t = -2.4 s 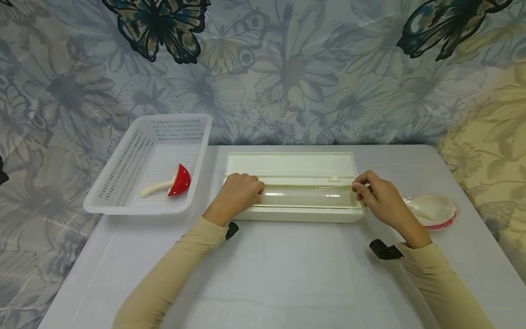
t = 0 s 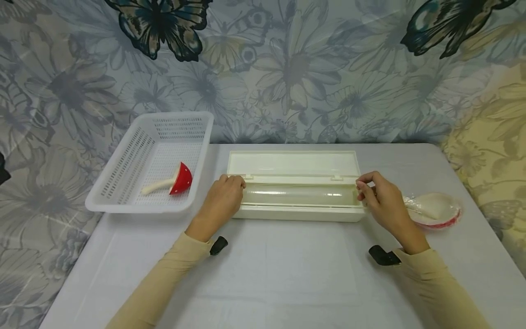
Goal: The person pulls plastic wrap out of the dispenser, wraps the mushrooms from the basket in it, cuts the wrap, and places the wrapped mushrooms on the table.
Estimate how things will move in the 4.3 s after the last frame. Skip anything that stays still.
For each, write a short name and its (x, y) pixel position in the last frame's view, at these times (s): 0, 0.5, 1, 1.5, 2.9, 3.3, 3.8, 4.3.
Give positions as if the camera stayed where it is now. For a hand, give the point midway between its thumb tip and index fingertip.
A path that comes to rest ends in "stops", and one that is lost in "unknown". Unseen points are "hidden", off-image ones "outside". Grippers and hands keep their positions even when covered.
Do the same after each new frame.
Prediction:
clear plastic wrap sheet: (299, 186) (298, 188) (299, 190) (298, 191) (300, 172) (301, 169) (301, 165) (302, 161)
left hand: (248, 187) (249, 189) (250, 187) (250, 188) (246, 166) (246, 161) (245, 152) (242, 142)
right hand: (367, 184) (360, 187) (367, 186) (360, 196) (375, 166) (374, 163) (378, 154) (384, 143)

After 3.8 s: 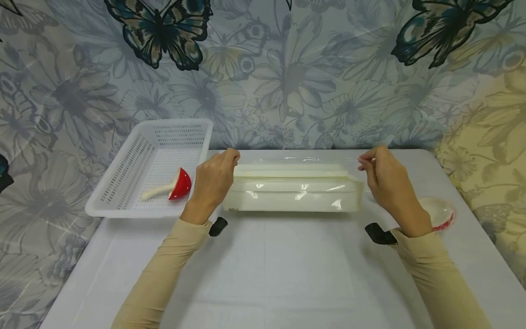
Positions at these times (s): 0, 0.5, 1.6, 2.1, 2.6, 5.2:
clear plastic wrap sheet: (298, 169) (299, 165) (302, 149) (303, 143) (305, 137) (315, 234)
left hand: (243, 157) (241, 146) (237, 122) (234, 112) (232, 100) (200, 243)
right hand: (371, 158) (377, 147) (396, 122) (406, 108) (413, 94) unknown

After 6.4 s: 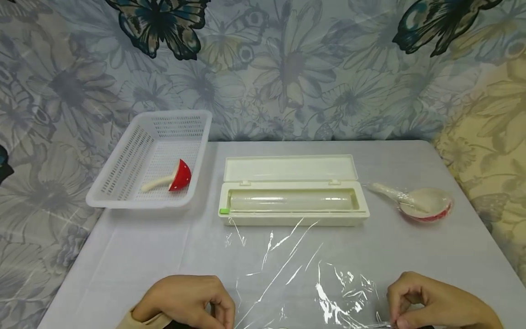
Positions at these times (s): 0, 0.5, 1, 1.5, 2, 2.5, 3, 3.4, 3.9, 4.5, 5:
white plastic wrap dispenser: (293, 194) (293, 194) (293, 194) (293, 194) (293, 194) (293, 194) (291, 194) (291, 191) (290, 173) stops
clear plastic wrap sheet: (304, 279) (298, 275) (296, 276) (294, 282) (291, 272) stops
left hand: outside outside outside (226, 324) (227, 243) (227, 212) (228, 205) (229, 202) (231, 185) (229, 183) (226, 204)
right hand: (409, 324) outside outside outside (375, 287) (375, 215) (371, 206) (371, 202) (365, 183) (362, 180) (366, 217)

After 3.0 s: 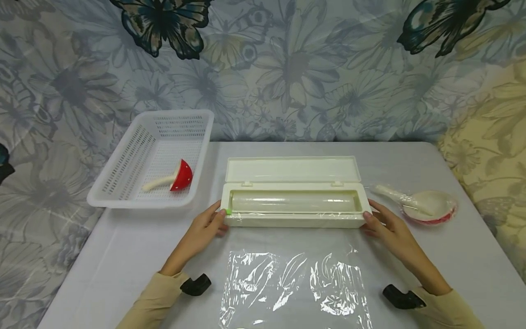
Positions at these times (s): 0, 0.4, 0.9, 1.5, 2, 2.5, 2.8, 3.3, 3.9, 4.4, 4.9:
white plastic wrap dispenser: (294, 195) (294, 193) (293, 175) stops
clear plastic wrap sheet: (294, 279) (294, 279) (294, 279) (294, 279) (294, 279) (294, 279) (294, 279) (294, 279) (294, 255) stops
red-capped mushroom with white dots: (176, 177) (176, 177) (176, 177) (176, 177) (176, 177) (176, 177) (176, 177) (176, 177) (180, 175) (178, 173) (174, 160)
left hand: (230, 205) (231, 203) (233, 185) (231, 183) (228, 205) (222, 209) (208, 197) (189, 179) (186, 177) (180, 177) (181, 169)
right hand: (374, 208) (374, 204) (368, 185) (365, 182) (369, 219) (364, 281) (364, 304) (362, 313) (366, 319) (368, 313) (368, 309)

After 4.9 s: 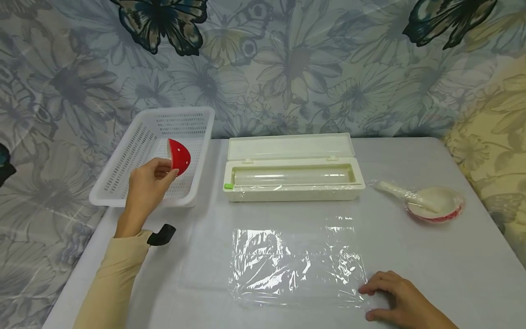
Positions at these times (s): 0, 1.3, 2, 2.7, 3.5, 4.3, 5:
red-capped mushroom with white dots: (174, 159) (252, 187) (297, 222) (299, 234) stops
left hand: (181, 168) (261, 209) (306, 244) (319, 256) (297, 264) (245, 305) (245, 269)
right hand: (371, 308) (374, 316) (372, 315) (373, 315) (373, 316) (374, 313) (376, 282)

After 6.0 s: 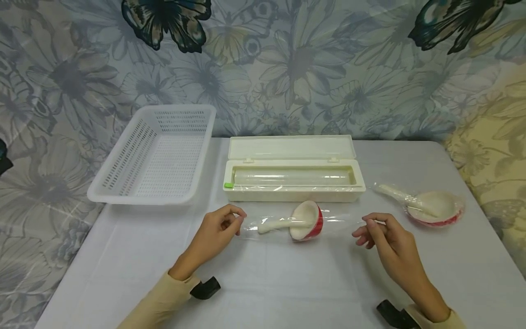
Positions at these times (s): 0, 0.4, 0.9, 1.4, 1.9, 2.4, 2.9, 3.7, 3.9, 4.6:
clear plastic wrap sheet: (296, 220) (295, 214) (292, 211) (294, 215) (294, 219) (295, 215) (294, 203) (296, 178) (297, 174) (296, 170)
red-capped mushroom with white dots: (299, 221) (299, 216) (300, 216) (299, 219) (298, 224) (302, 220) (304, 208) (306, 176) (309, 169) (308, 160)
left hand: (251, 220) (252, 208) (263, 204) (287, 221) (287, 227) (286, 224) (289, 211) (294, 184) (295, 178) (293, 166)
right hand: (374, 224) (365, 211) (344, 206) (326, 211) (324, 219) (320, 226) (320, 208) (323, 181) (318, 172) (314, 159)

